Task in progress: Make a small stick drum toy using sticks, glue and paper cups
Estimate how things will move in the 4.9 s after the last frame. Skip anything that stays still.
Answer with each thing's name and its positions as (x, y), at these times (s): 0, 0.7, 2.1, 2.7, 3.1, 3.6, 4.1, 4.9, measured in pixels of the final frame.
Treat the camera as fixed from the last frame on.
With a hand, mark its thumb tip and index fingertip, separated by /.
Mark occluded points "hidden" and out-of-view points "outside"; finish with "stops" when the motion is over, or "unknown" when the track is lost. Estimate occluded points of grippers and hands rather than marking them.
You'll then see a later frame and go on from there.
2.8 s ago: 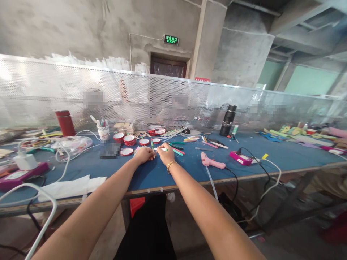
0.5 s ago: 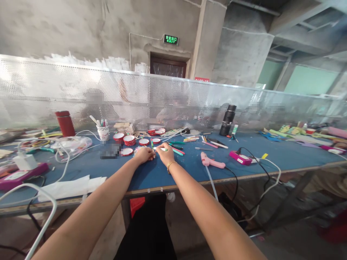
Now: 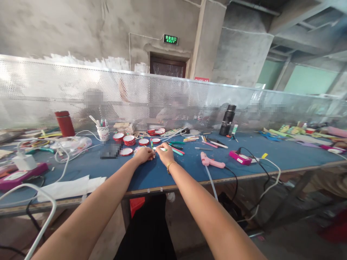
white marker pen: (160, 149) (162, 148) (161, 149) (162, 148) (162, 148) (163, 148) (160, 146) (169, 140)
right hand: (158, 148)/(158, 150) (158, 147)/(159, 150) (158, 148)/(159, 150) (159, 147)/(159, 149) (159, 147)/(159, 149) (159, 146)/(159, 148) (160, 146)/(158, 144) (171, 145)/(169, 142)

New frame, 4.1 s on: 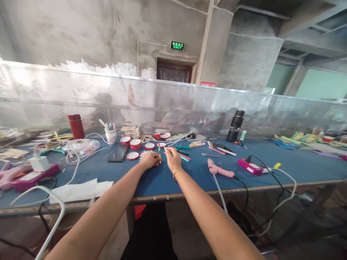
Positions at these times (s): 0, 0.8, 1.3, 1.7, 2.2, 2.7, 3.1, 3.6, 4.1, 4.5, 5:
green and red craft stick: (159, 152) (158, 151) (161, 155) (159, 158) (160, 160) (160, 160) (160, 160) (160, 160) (160, 160) (161, 158) (163, 156)
white marker pen: (167, 151) (176, 145) (184, 145) (176, 146) (168, 156) stops
left hand: (162, 158)/(160, 163) (163, 158)/(160, 161) (163, 159)/(159, 164) (161, 161)/(157, 165) (162, 174)/(159, 179) (162, 176)/(159, 179) (162, 176)/(159, 180) (162, 176)/(159, 180) (161, 176)/(159, 179) (161, 175)/(159, 179) (159, 172)/(159, 175)
right hand: (167, 150)/(165, 149) (178, 149)/(176, 147) (182, 147)/(181, 149) (175, 148)/(174, 149) (170, 159)/(171, 163) (170, 159)/(171, 162) (168, 160)/(170, 163) (167, 156)/(170, 159) (161, 159)/(167, 160) (163, 163)/(165, 161) (168, 161)/(169, 161)

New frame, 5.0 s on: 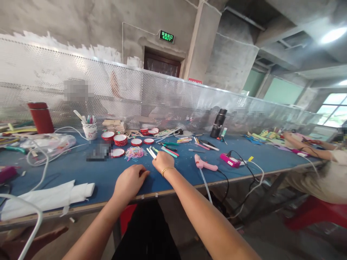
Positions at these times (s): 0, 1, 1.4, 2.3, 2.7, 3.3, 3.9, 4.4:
green and red craft stick: (151, 153) (154, 159) (159, 150) (152, 170) (153, 168) (152, 149) stops
pink hot glue gun: (203, 164) (203, 164) (204, 162) (178, 176) (175, 177) (170, 157) stops
left hand: (147, 170)/(147, 173) (154, 152)/(152, 152) (162, 144)/(159, 146) (154, 163)/(153, 166) (154, 158)/(152, 161) (154, 143)/(152, 146) stops
right hand: (157, 159)/(157, 159) (192, 161)/(191, 161) (211, 167)/(207, 163) (183, 183)/(169, 186) (179, 181)/(167, 185) (173, 159)/(164, 166) (174, 161)/(165, 170) (174, 161)/(166, 170)

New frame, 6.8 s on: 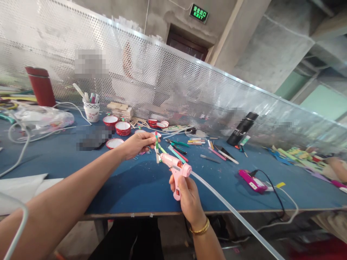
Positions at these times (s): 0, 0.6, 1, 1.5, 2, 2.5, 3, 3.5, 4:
green and red craft stick: (157, 147) (156, 146) (155, 145) (155, 146) (147, 122) (120, 106) (125, 117) (150, 135) (151, 137)
pink hot glue gun: (177, 169) (178, 168) (210, 154) (209, 171) (212, 173) stops
red and white paper cup drum: (114, 144) (114, 144) (114, 144) (114, 144) (113, 144) (112, 144) (141, 152) (158, 165) (154, 159)
left hand: (160, 140)/(156, 144) (159, 140)/(154, 143) (159, 138)/(154, 141) (159, 140)/(155, 143) (147, 113)/(146, 118) (116, 95)/(119, 101) (124, 106)/(126, 111) (152, 126)/(150, 130) (152, 133)/(150, 138)
right hand: (180, 174)/(170, 185) (180, 171)/(171, 183) (210, 161)/(209, 161) (213, 174)/(212, 170) (166, 158)/(167, 154) (99, 145)/(121, 141) (135, 160)/(143, 144) (152, 175)/(165, 152) (146, 169)/(165, 150)

